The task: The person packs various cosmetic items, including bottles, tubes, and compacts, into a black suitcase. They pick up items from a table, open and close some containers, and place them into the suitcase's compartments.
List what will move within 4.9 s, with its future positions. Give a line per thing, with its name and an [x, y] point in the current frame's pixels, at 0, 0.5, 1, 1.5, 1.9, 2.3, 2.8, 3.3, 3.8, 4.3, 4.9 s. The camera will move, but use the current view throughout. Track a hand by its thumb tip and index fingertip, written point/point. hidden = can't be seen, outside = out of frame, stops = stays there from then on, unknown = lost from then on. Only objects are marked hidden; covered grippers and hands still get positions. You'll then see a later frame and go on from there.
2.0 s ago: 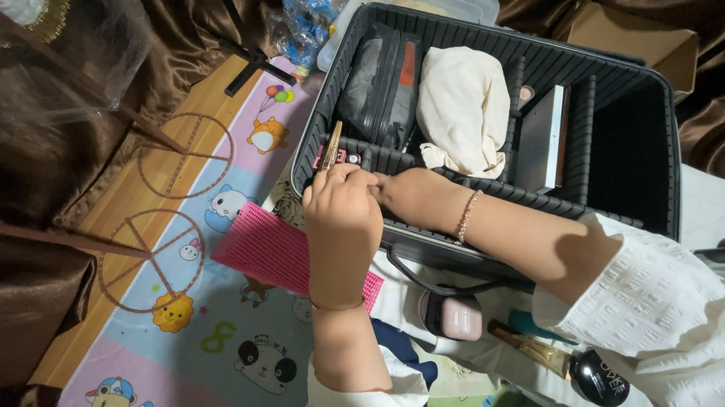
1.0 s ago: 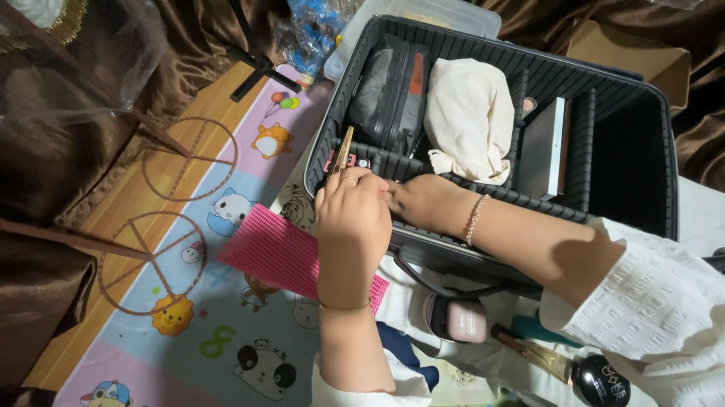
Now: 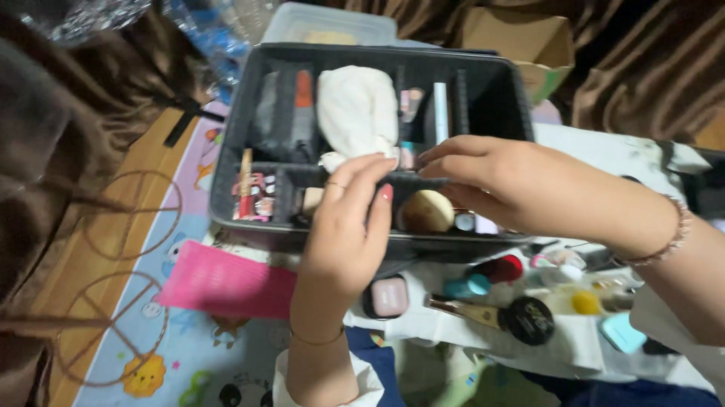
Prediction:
silver-grey square compact: hidden hidden [604, 177] [604, 177] [653, 175] [719, 161] [492, 190] [323, 187] hidden hidden hidden
left hand: [388, 197]/[396, 162] [619, 248]/[649, 225] [665, 208]/[692, 198] [686, 190]/[706, 186] [689, 189]/[712, 180] [670, 182]/[659, 132] [461, 186]/[444, 148] [283, 194]/[274, 170] [270, 193]/[280, 174] stops
right hand: [456, 199]/[428, 182] [688, 215]/[669, 191] [665, 210]/[654, 197] [617, 206]/[616, 196] [638, 198]/[640, 170] [684, 192]/[684, 152] [503, 224]/[491, 165] [349, 183]/[334, 180] [301, 197]/[314, 196] [314, 204]/[306, 194] [306, 204]/[305, 196]

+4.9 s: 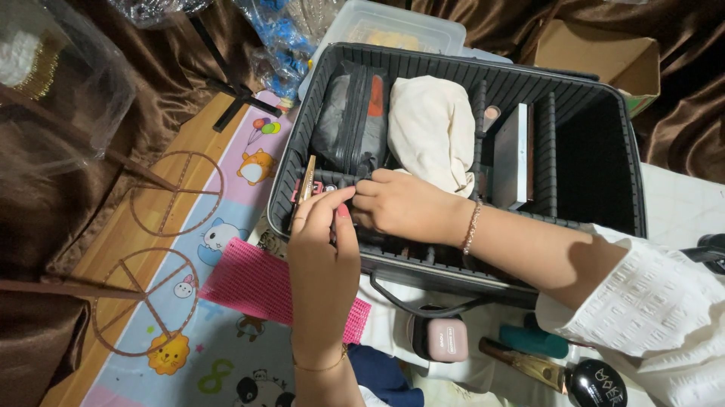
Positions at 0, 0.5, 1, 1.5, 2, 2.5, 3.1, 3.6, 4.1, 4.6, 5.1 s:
right hand: [367, 220]/[366, 210] [367, 221]/[365, 216] [367, 222]/[363, 215] [366, 223]/[367, 216] [367, 225]/[366, 220] [357, 225]/[372, 222] [363, 216]/[368, 218] [365, 215]/[378, 222] [374, 223]/[369, 215] [367, 205]/[378, 215] [371, 197]/[349, 171]

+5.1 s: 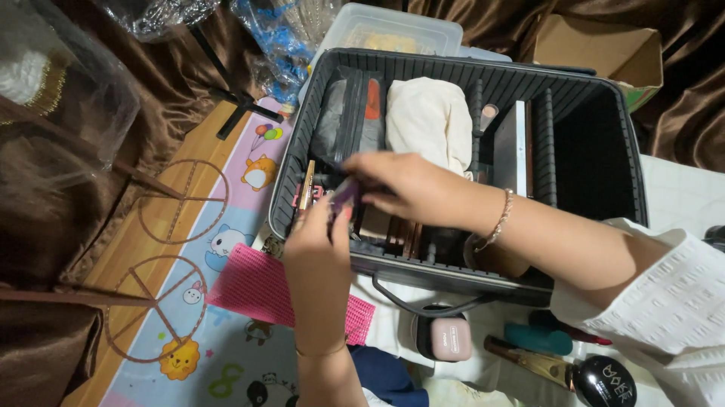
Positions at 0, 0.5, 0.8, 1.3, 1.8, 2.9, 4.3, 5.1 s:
left hand: [347, 212]/[336, 192] [352, 209]/[340, 194] [350, 207]/[341, 191] [355, 215]/[339, 204] [348, 202]/[350, 183] [344, 196]/[344, 192] [352, 226]/[358, 209] [341, 216]/[345, 217]
right hand: [367, 197]/[344, 172] [362, 221]/[370, 224] [369, 222]/[374, 221] [378, 225]/[377, 226] [379, 223]/[383, 228] [379, 229]/[376, 232] [384, 225]/[386, 235] [371, 227]/[369, 229]

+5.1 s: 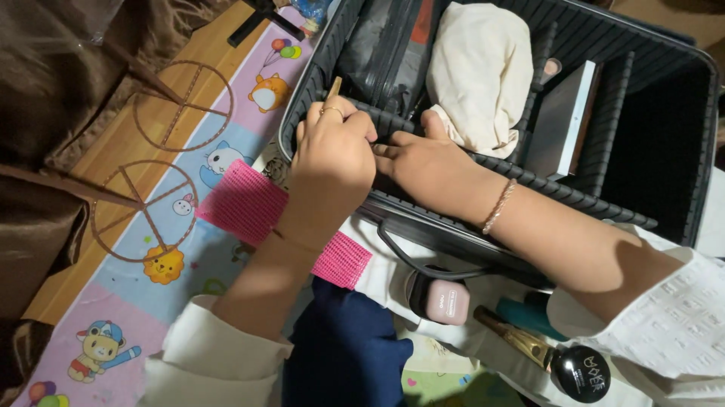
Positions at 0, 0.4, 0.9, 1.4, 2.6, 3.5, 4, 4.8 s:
beige square compact: hidden hidden hidden hidden [376, 160] [399, 162] stops
left hand: [362, 140]/[366, 142] [354, 129]/[366, 147] [373, 122]/[367, 143] [350, 149]/[340, 166] [350, 146]/[346, 162] [377, 164]/[386, 142] [547, 289]/[579, 267] outside
right hand: [389, 165]/[386, 166] [395, 167]/[396, 173] [390, 167]/[400, 172] [383, 166]/[392, 173] [393, 167]/[407, 185] [524, 206]/[471, 189] [714, 347]/[683, 301] outside

